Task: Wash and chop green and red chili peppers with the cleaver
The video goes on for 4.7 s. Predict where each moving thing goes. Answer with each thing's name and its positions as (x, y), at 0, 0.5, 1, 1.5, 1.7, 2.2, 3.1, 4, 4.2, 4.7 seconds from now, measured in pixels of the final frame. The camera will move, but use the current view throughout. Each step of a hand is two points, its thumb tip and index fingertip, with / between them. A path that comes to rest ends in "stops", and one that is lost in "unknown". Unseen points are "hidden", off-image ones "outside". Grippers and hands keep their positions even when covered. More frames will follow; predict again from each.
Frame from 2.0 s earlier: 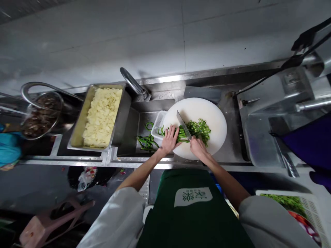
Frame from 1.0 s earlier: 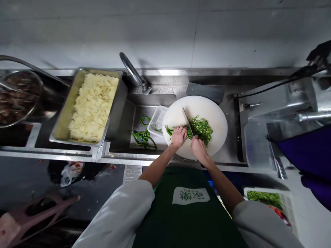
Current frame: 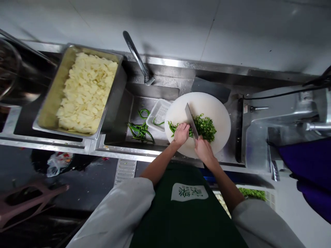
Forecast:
steel cleaver: (191, 121) (189, 121) (189, 119) (189, 120) (189, 120) (188, 119) (186, 118) (187, 123) (185, 119) (186, 123)
left hand: (189, 129)/(190, 128) (188, 128)/(190, 128) (184, 129)/(186, 127) (174, 116)/(176, 117) (179, 126)/(181, 127) (184, 130)/(185, 129) stops

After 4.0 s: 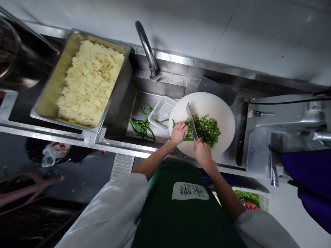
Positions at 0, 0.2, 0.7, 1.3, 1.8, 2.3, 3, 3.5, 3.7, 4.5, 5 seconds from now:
steel cleaver: (192, 122) (190, 118) (191, 122) (193, 121) (192, 123) (190, 122) (189, 120) (189, 118) (190, 121) (187, 118) (191, 125)
left hand: (188, 129)/(189, 128) (188, 129)/(189, 128) (188, 129)/(188, 129) (191, 128)/(192, 128) (188, 138)/(188, 135) (188, 131)/(190, 130) (188, 131)/(189, 130) (185, 129)/(186, 127) (185, 130)/(187, 129) (182, 137)/(182, 131) (189, 140)/(187, 135)

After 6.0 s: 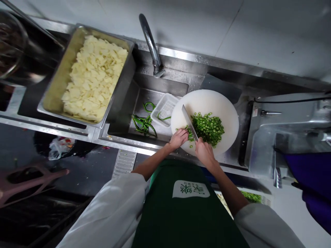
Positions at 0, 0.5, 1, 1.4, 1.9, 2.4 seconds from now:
left hand: (188, 135)/(190, 134) (189, 139)/(189, 136) (191, 137)/(193, 135) (190, 136)/(192, 135) (187, 136)/(189, 135) (182, 139)/(184, 137)

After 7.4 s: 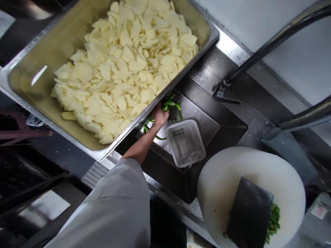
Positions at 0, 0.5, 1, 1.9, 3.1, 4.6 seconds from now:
steel cleaver: hidden hidden (248, 218) (256, 216) (238, 213) (255, 223)
bunch of green chili peppers: (167, 107) (169, 115) (171, 122) (220, 185) (204, 174) (219, 199)

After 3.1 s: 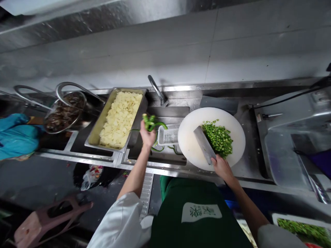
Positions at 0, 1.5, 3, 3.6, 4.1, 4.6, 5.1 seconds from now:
steel cleaver: (205, 145) (213, 142) (210, 137) (207, 135) (209, 139) (204, 134) (208, 140)
bunch of green chili peppers: (150, 123) (191, 144) stops
left hand: (155, 126)/(150, 119) (203, 150)/(203, 144) (204, 152)/(205, 149) (205, 151)/(205, 149) (205, 148)/(206, 148) stops
right hand: (212, 159)/(213, 161) (218, 160)/(218, 159) (214, 156)/(215, 156) stops

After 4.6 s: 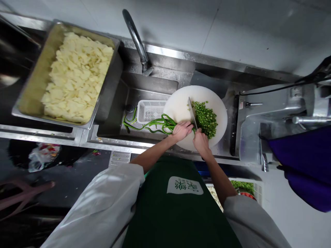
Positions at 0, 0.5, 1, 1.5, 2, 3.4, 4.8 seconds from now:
steel cleaver: (193, 115) (196, 122) (193, 116) (197, 117) (196, 115) (193, 116) (192, 117)

